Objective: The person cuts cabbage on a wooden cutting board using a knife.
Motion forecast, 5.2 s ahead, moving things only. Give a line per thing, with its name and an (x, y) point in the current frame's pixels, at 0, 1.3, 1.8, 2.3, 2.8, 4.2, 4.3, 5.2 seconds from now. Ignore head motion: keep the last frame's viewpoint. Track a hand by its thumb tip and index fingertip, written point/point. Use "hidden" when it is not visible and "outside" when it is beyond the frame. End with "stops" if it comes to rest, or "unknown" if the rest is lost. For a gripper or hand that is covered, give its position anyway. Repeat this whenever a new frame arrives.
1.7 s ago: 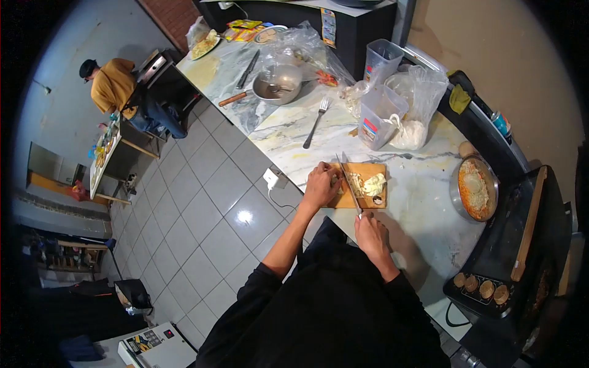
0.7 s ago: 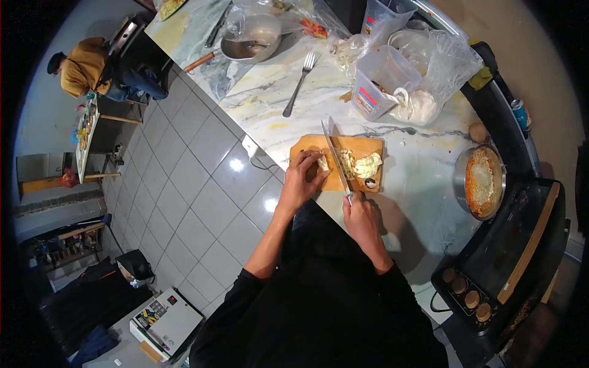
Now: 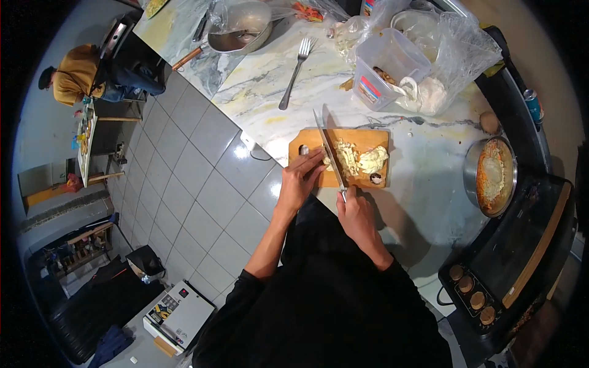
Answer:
long kitchen knife with pale handle: (331, 155) (330, 158) (332, 157) (335, 156) (333, 156) (343, 154) (344, 156) (333, 157)

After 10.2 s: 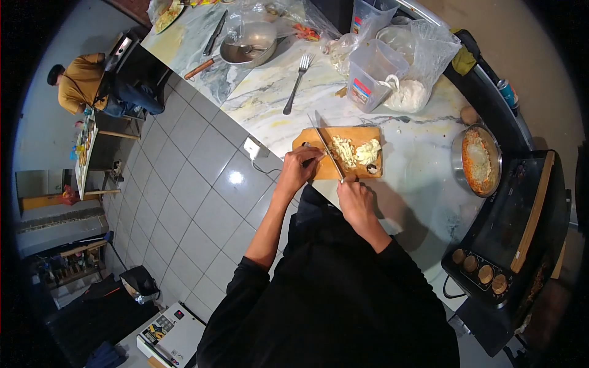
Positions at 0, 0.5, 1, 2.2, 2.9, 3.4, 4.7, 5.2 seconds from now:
right hand: (343, 184)/(348, 189) (336, 183)/(338, 188) (341, 186)/(341, 186) (331, 183)/(333, 186) (334, 184)/(335, 186) (346, 183)/(348, 185) (330, 183)/(340, 187) (331, 183)/(339, 187)

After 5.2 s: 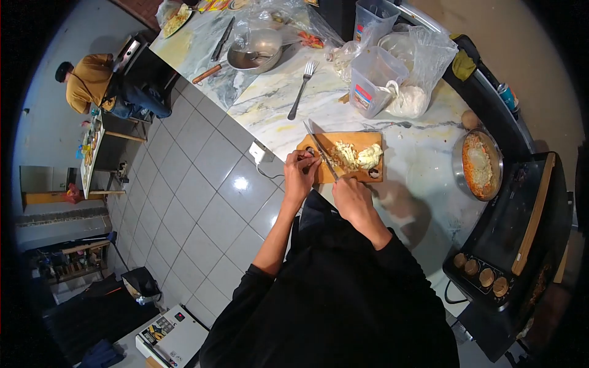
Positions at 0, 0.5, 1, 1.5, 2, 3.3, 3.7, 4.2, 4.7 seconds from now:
long kitchen knife with pale handle: (323, 155) (326, 157) (322, 157) (328, 158) (327, 157) (344, 158) (371, 158) (403, 173) (399, 182)
left hand: (318, 162)/(316, 157) (317, 163)/(316, 158) (319, 164)/(317, 158) (317, 164)/(317, 158) (320, 168)/(318, 160) (326, 166)/(324, 158) (337, 160)/(333, 147) (371, 164)/(376, 146) (367, 158)/(366, 145)
right hand: (333, 186)/(341, 191) (342, 186)/(349, 188) (333, 191)/(337, 195) (345, 188)/(352, 191) (343, 186)/(354, 189) (362, 187)/(371, 185) (382, 193)/(390, 196) (412, 211)/(421, 218) (405, 211)/(412, 217)

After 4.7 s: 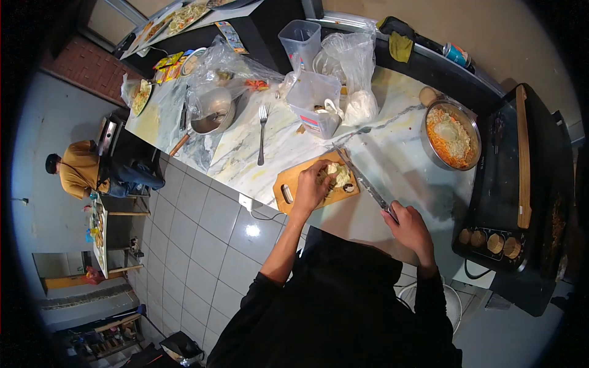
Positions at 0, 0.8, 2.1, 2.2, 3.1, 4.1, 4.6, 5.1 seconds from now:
long kitchen knife with pale handle: (370, 189) (369, 183) (312, 192) (312, 191) (314, 189) (314, 188) (313, 190) (308, 188)
pale cabbage leaf chunk: (331, 170) (317, 173) (295, 189) (296, 189) (300, 190) stops
left hand: (334, 177)/(330, 165) (321, 178)/(317, 164) (299, 194)/(291, 185) (300, 193)/(292, 184) (306, 201)/(294, 180) (298, 197)/(292, 181) (303, 193)/(299, 183) (301, 197)/(299, 190)
right hand: (384, 213)/(395, 216) (380, 210)/(391, 213) (328, 217)/(339, 216) (329, 217)/(339, 219) (332, 215)/(340, 216) (332, 215)/(341, 217) (331, 216)/(340, 219) (325, 211)/(334, 216)

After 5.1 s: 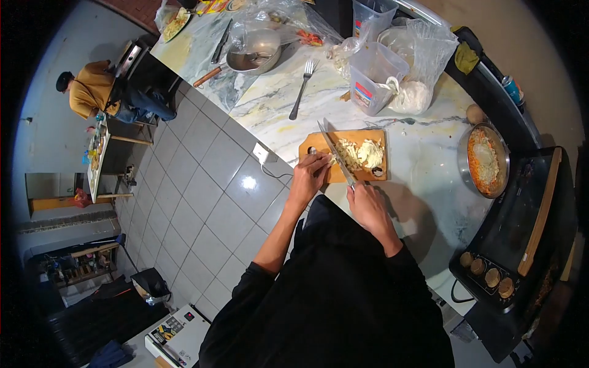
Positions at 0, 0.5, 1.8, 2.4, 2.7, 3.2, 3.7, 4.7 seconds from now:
long kitchen knife with pale handle: (339, 158) (336, 157) (337, 155) (330, 155) (332, 153) (329, 151) stops
right hand: (349, 188)/(356, 196) (346, 191)/(347, 194) (357, 187)/(359, 190) (340, 186)/(350, 189) (349, 186)/(352, 189) (336, 184)/(345, 187) (344, 189)/(342, 189) (332, 183)/(340, 187)

